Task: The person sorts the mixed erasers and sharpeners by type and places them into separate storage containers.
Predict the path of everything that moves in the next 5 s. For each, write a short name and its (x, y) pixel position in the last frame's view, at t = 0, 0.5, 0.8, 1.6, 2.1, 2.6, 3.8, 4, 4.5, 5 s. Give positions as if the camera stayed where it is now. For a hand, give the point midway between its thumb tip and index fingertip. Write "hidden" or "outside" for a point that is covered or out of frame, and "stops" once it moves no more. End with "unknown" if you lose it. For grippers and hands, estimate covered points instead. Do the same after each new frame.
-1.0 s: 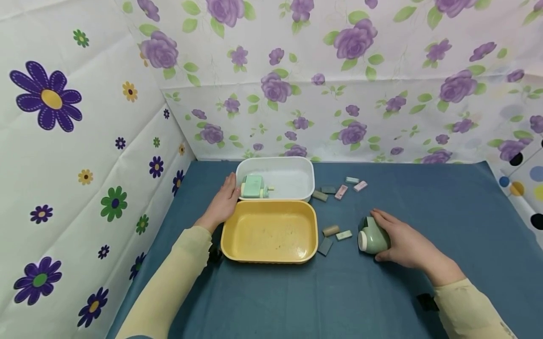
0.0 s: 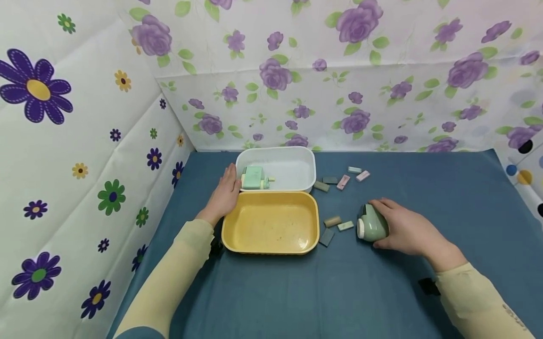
gray-green pencil sharpener: (372, 223) (374, 214) (371, 211) (362, 209) (353, 203) (345, 197) (305, 178) (303, 174) (295, 169) (292, 169)
right hand: (364, 222) (366, 213) (364, 209) (354, 206) (347, 202) (338, 196) (299, 177) (296, 174) (289, 169) (285, 169)

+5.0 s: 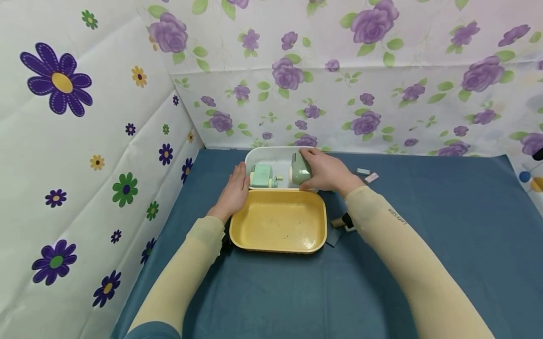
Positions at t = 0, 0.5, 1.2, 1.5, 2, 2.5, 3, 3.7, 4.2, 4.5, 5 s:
left hand: (244, 169) (244, 169) (244, 169) (245, 169) (245, 170) (244, 169) (244, 167) (237, 171) (233, 190) (234, 195) (236, 194)

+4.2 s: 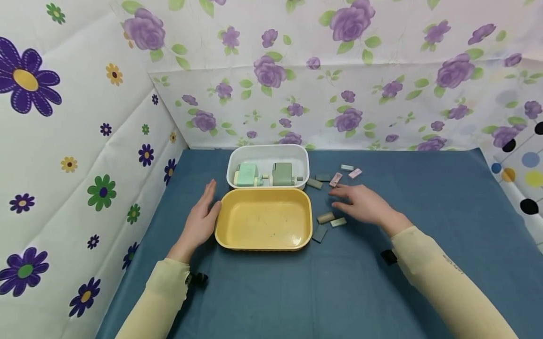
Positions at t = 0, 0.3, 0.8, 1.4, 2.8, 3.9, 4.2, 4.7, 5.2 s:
brown eraser: (326, 218) (326, 218) (323, 220) (323, 220) (321, 214) (302, 196) (291, 197) (280, 208) (265, 214)
right hand: (326, 199) (322, 208) (316, 218) (317, 219) (314, 212) (294, 197) (283, 197) (272, 206) (258, 216)

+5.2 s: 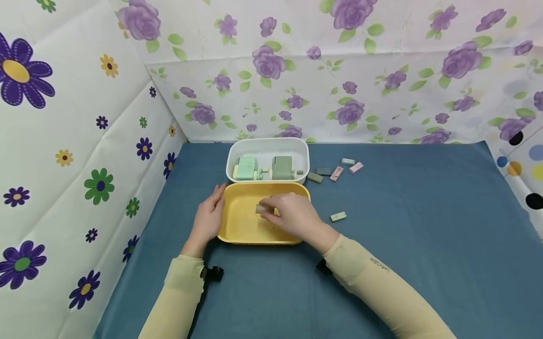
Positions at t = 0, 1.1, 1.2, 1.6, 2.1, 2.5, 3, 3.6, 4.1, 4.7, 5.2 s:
brown eraser: (264, 209) (241, 209) (239, 209) (236, 206) (237, 205) stops
right hand: (257, 210) (235, 209) (233, 209) (231, 206) (234, 205) (235, 204) (238, 201) (262, 188) (291, 182) (314, 186) (326, 190)

